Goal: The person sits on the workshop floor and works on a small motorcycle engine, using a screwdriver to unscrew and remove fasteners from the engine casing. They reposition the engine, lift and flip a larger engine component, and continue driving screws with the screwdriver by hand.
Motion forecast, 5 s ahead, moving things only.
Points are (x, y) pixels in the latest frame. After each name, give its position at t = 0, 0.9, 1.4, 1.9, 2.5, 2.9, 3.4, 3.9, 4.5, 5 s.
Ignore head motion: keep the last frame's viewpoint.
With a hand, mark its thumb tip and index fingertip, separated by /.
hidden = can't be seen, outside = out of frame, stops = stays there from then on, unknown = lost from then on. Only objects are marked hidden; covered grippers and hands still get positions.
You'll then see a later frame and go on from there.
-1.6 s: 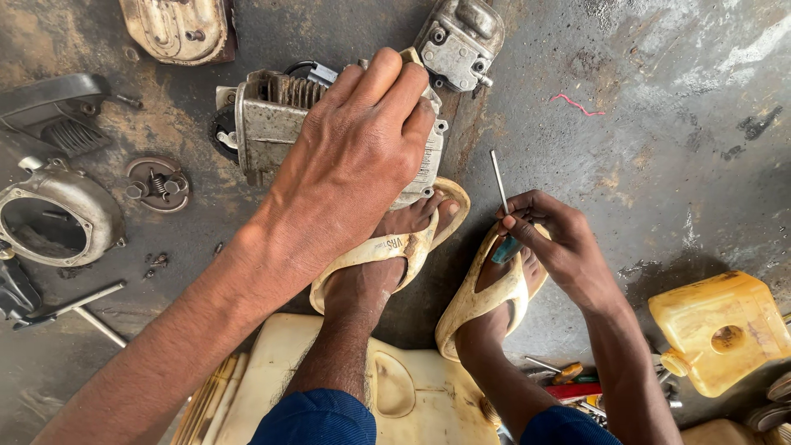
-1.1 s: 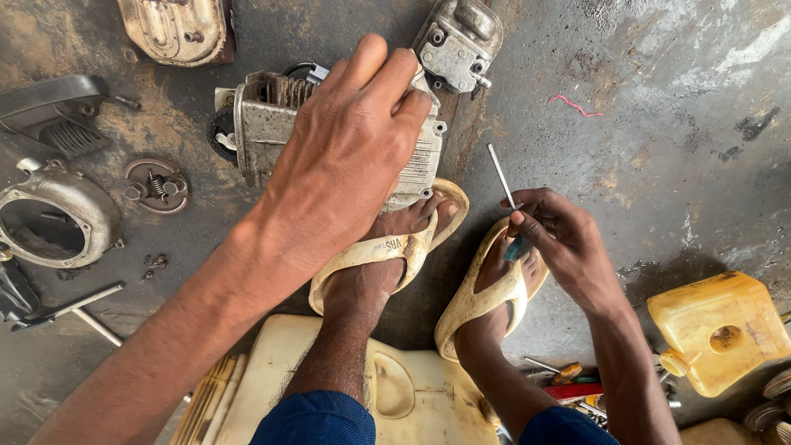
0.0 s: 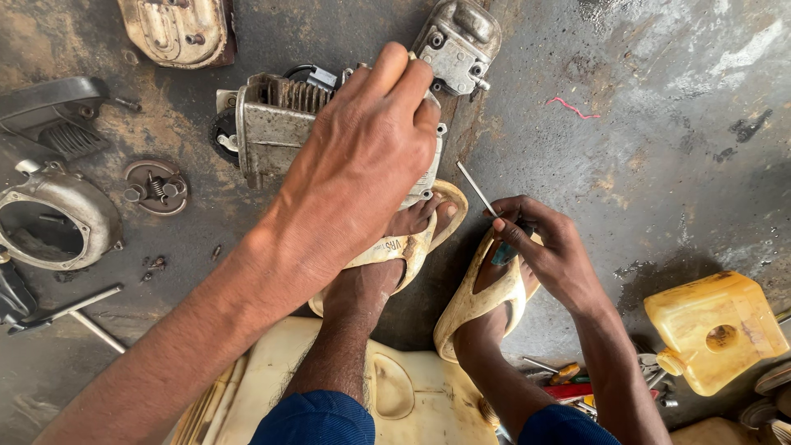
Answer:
teal T-handle screwdriver: (497, 220) (496, 220) (497, 219) (497, 216) (494, 214) (493, 215) (492, 217) (492, 216) (495, 212) (604, 181)
left hand: (401, 133)/(413, 103) (402, 154)/(410, 106) (406, 155)/(414, 106) (406, 162)/(413, 104) (415, 155)/(418, 96) (405, 140)/(412, 108) (407, 158)/(416, 106) (404, 152)/(416, 112) (405, 159)/(418, 111) (405, 141)/(415, 109)
right hand: (496, 226)/(493, 213) (494, 226)/(490, 215) (495, 226)/(491, 214) (491, 229)/(490, 204) (490, 228)/(489, 206) (488, 230)/(488, 207) (489, 230)/(487, 209) (488, 230)/(488, 209) (497, 238)/(512, 190) (630, 179)/(636, 158)

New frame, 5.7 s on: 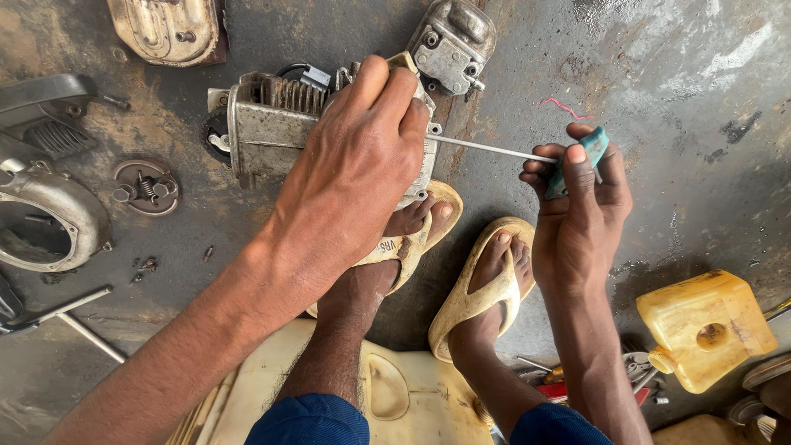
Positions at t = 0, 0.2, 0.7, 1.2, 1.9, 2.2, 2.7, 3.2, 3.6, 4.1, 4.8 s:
teal T-handle screwdriver: (538, 157) (536, 167) (535, 177) (538, 181) (538, 190) (538, 192) (521, 188) (512, 180) stops
left hand: (389, 149)/(403, 109) (395, 144)/(405, 108) (400, 142)/(405, 108) (390, 150)/(406, 110) (394, 148)/(408, 105) (393, 145)/(408, 109) (399, 159)/(410, 113) (382, 131)/(403, 92) (397, 124)/(410, 91) (419, 116)/(417, 95) (386, 113)/(401, 82)
right hand: (580, 153)/(578, 131) (577, 161)/(575, 142) (573, 172)/(572, 154) (577, 177)/(576, 158) (578, 189)/(577, 173) (570, 191)/(568, 177) (550, 210)/(572, 175) (495, 366)/(477, 317) (498, 249)/(512, 232) (496, 370)/(490, 322) (483, 297)/(463, 266)

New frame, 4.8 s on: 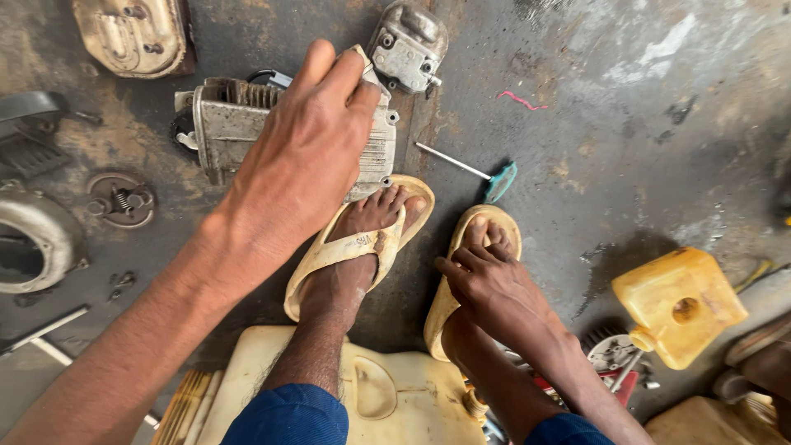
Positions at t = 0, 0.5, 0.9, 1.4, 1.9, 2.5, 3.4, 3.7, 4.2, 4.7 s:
small dark screws: hidden hidden hidden hidden hidden hidden hidden hidden (50, 199) (30, 161)
left hand: (349, 115)/(361, 85) (344, 129)/(357, 96) (347, 136)/(358, 98) (351, 130)/(353, 100) (362, 131)/(359, 98) (361, 128)/(359, 95) (388, 250)/(409, 251) (315, 241)/(319, 262) (77, 186)/(73, 170) (44, 153)/(32, 130)
right hand: (461, 292)/(439, 263) (432, 270)/(427, 254) (428, 249)/(425, 233) (428, 248)/(427, 232) (429, 248)/(428, 234) (431, 250)/(429, 235) (432, 259)/(437, 240) (438, 244)/(438, 229) stops

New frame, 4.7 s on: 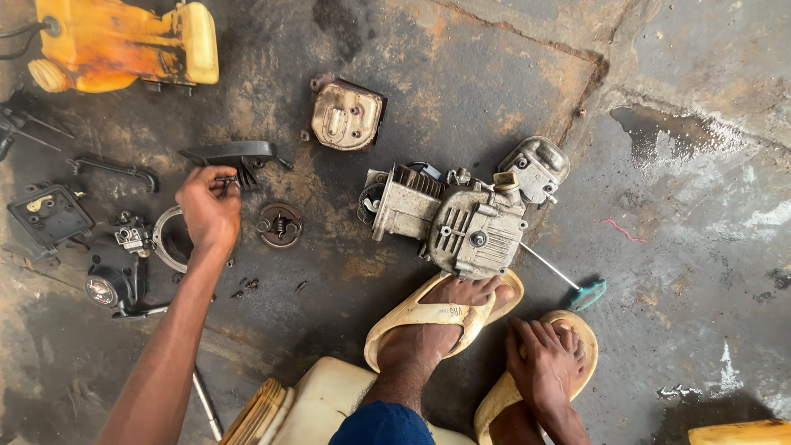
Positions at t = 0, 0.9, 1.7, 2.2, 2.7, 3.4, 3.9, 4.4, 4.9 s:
teal T-handle screwdriver: (567, 281) (567, 281) (567, 281) (567, 281) (567, 281) hidden hidden hidden (612, 328)
small metal engine block: (450, 220) (450, 220) (450, 220) (452, 214) (445, 213) (667, 285) (701, 293) (703, 289) (694, 300)
left hand: (237, 178)/(238, 161) (229, 181)/(234, 163) (459, 284)/(446, 190) (470, 265)/(519, 207) (423, 263)/(484, 199) (589, 341)/(626, 247) (586, 331)/(642, 249) (586, 326)/(633, 242) (582, 335)/(634, 259)
right hand: (512, 337)/(515, 322) (510, 337)/(512, 323) (509, 339)/(512, 325) (507, 293)/(516, 272) (492, 247)/(500, 214) (705, 332)/(726, 309) (726, 352)/(728, 332) (546, 308)/(561, 311) (622, 339)/(641, 330)

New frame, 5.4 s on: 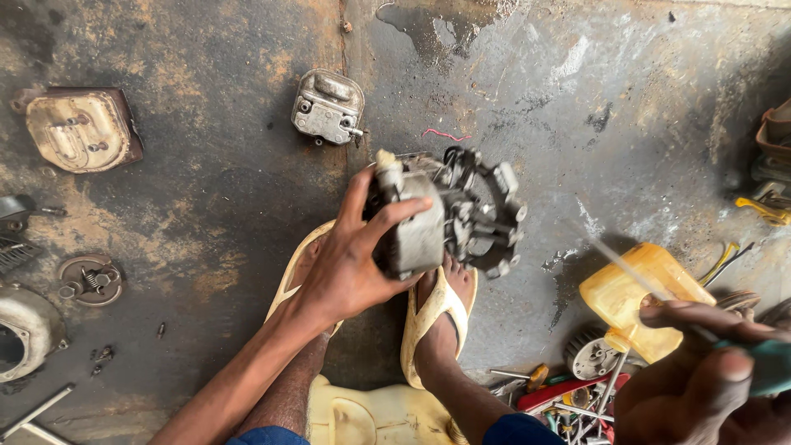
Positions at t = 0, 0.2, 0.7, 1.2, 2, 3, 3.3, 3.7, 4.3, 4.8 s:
teal T-handle screwdriver: (686, 321) (591, 303) (547, 272) (539, 267) (545, 263) (551, 251) (539, 257) (532, 270) (552, 285) (563, 310)
small metal engine block: (441, 214) (429, 225) (438, 222) (438, 221) (439, 219) (443, 216) (443, 218) (439, 225) (437, 223) (421, 218)
left hand: (425, 277)/(427, 199) (412, 289)/(412, 214) (422, 291)/(420, 213) (423, 288)/(422, 212) (427, 274)/(420, 202) (431, 270)/(432, 204) (421, 276)/(432, 205) (410, 282)/(427, 206) (414, 284)/(429, 192) (533, 285)/(573, 246)
right hand: (701, 311)/(704, 295) (648, 313)/(668, 297) (575, 287)/(602, 275) (580, 257)/(617, 235) (554, 252)/(573, 248) (572, 211)/(585, 236) (570, 231)/(578, 259) (605, 335)/(571, 270) (582, 313)/(607, 257) (564, 323)/(596, 283)

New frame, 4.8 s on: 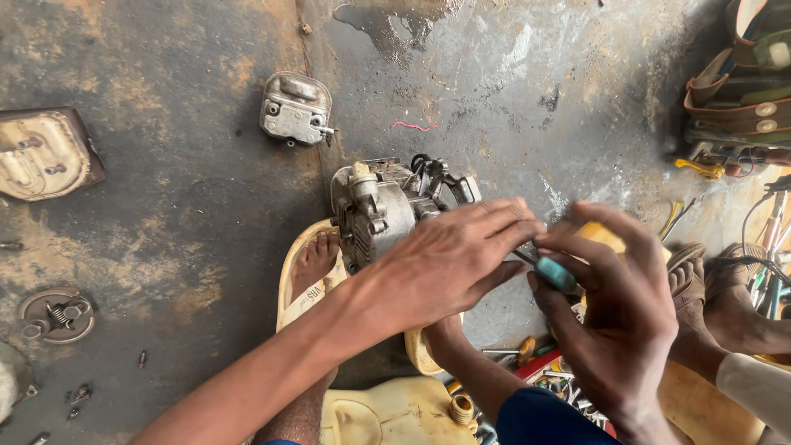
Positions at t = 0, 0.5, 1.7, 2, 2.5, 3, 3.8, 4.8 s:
teal T-handle screwdriver: (538, 265) (527, 266) (530, 278) (530, 276) (531, 282) (534, 281) (536, 277) (542, 281)
left hand: (508, 259)/(538, 216) (481, 246)/(507, 250) (496, 263)/(505, 249) (472, 271)/(506, 254) (475, 274)/(518, 253) (499, 269)/(524, 246) (489, 265)/(500, 248) (489, 255)/(515, 240)
right hand: (540, 285)/(563, 242) (534, 309)/(565, 251) (524, 320)/(573, 252) (545, 327)/(526, 314) (536, 316)/(562, 272) (534, 311)/(570, 264) (547, 320)/(645, 261) (599, 295)/(669, 269)

